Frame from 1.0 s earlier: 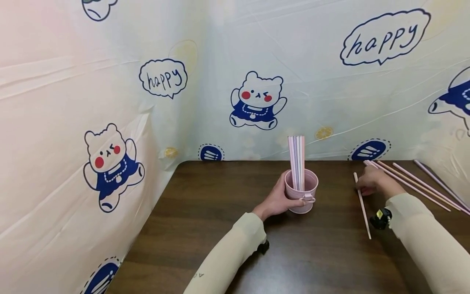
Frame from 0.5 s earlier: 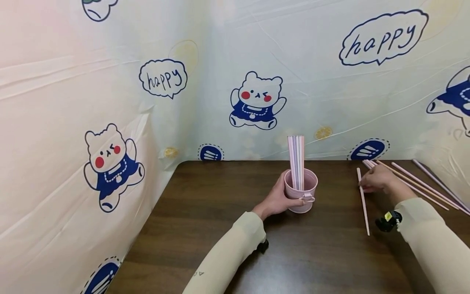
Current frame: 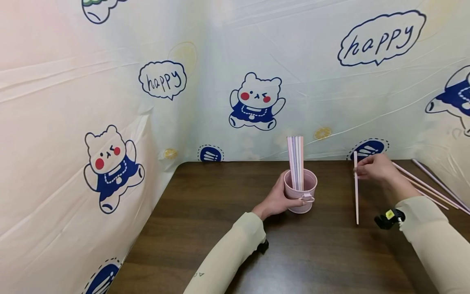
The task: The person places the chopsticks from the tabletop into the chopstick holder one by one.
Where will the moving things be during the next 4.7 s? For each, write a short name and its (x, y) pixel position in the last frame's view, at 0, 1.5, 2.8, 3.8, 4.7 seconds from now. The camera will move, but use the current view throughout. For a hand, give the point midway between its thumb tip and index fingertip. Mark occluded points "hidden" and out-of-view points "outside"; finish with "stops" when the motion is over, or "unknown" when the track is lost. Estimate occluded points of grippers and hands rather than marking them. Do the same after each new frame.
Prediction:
pink chopstick: (356, 188) (331, 145) (311, 162) (308, 165) (308, 164)
right hand: (350, 169) (331, 127) (308, 150) (303, 157) (333, 149)

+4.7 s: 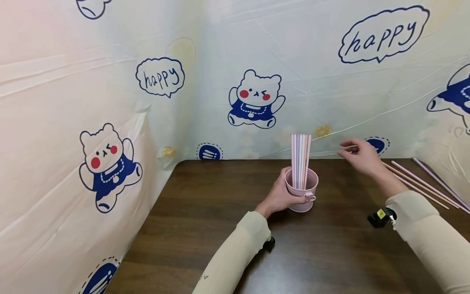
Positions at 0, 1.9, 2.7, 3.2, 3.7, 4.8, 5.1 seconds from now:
purple chopstick: hidden hidden hidden (357, 197) (352, 196) (341, 150) (339, 137)

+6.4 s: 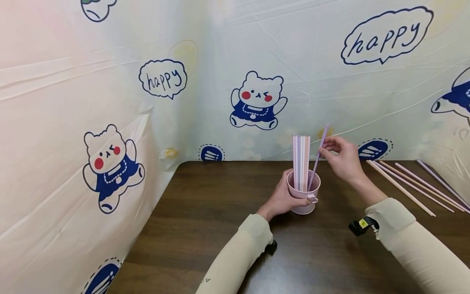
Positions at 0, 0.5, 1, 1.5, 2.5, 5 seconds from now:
purple chopstick: (317, 160) (309, 165) stops
right hand: (315, 146) (304, 155) (303, 155) (325, 151) (379, 173) unknown

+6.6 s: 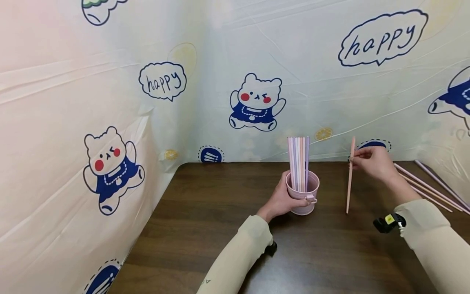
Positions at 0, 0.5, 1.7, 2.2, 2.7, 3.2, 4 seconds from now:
peach chopstick: (350, 175) (341, 150) (321, 154) (313, 163) (309, 166) stops
right hand: (345, 158) (339, 133) (319, 143) (309, 154) (302, 159) (304, 158) (339, 159)

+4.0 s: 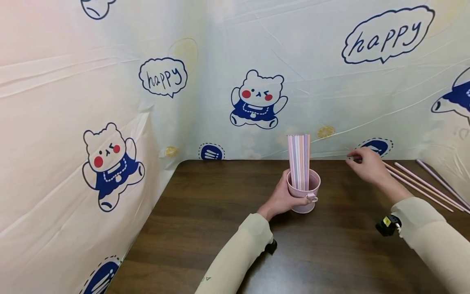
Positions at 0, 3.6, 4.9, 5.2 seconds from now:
pale pinkish-white chopstick: hidden hidden (342, 151) (339, 136)

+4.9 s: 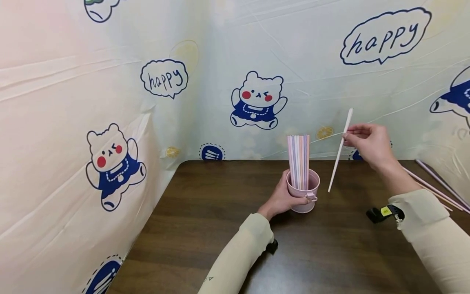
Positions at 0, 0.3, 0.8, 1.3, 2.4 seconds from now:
pale pinkish-white chopstick: (340, 150) (337, 136) (325, 150) (317, 159) (310, 165)
right hand: (338, 132) (336, 123) (324, 137) (313, 147) (304, 157)

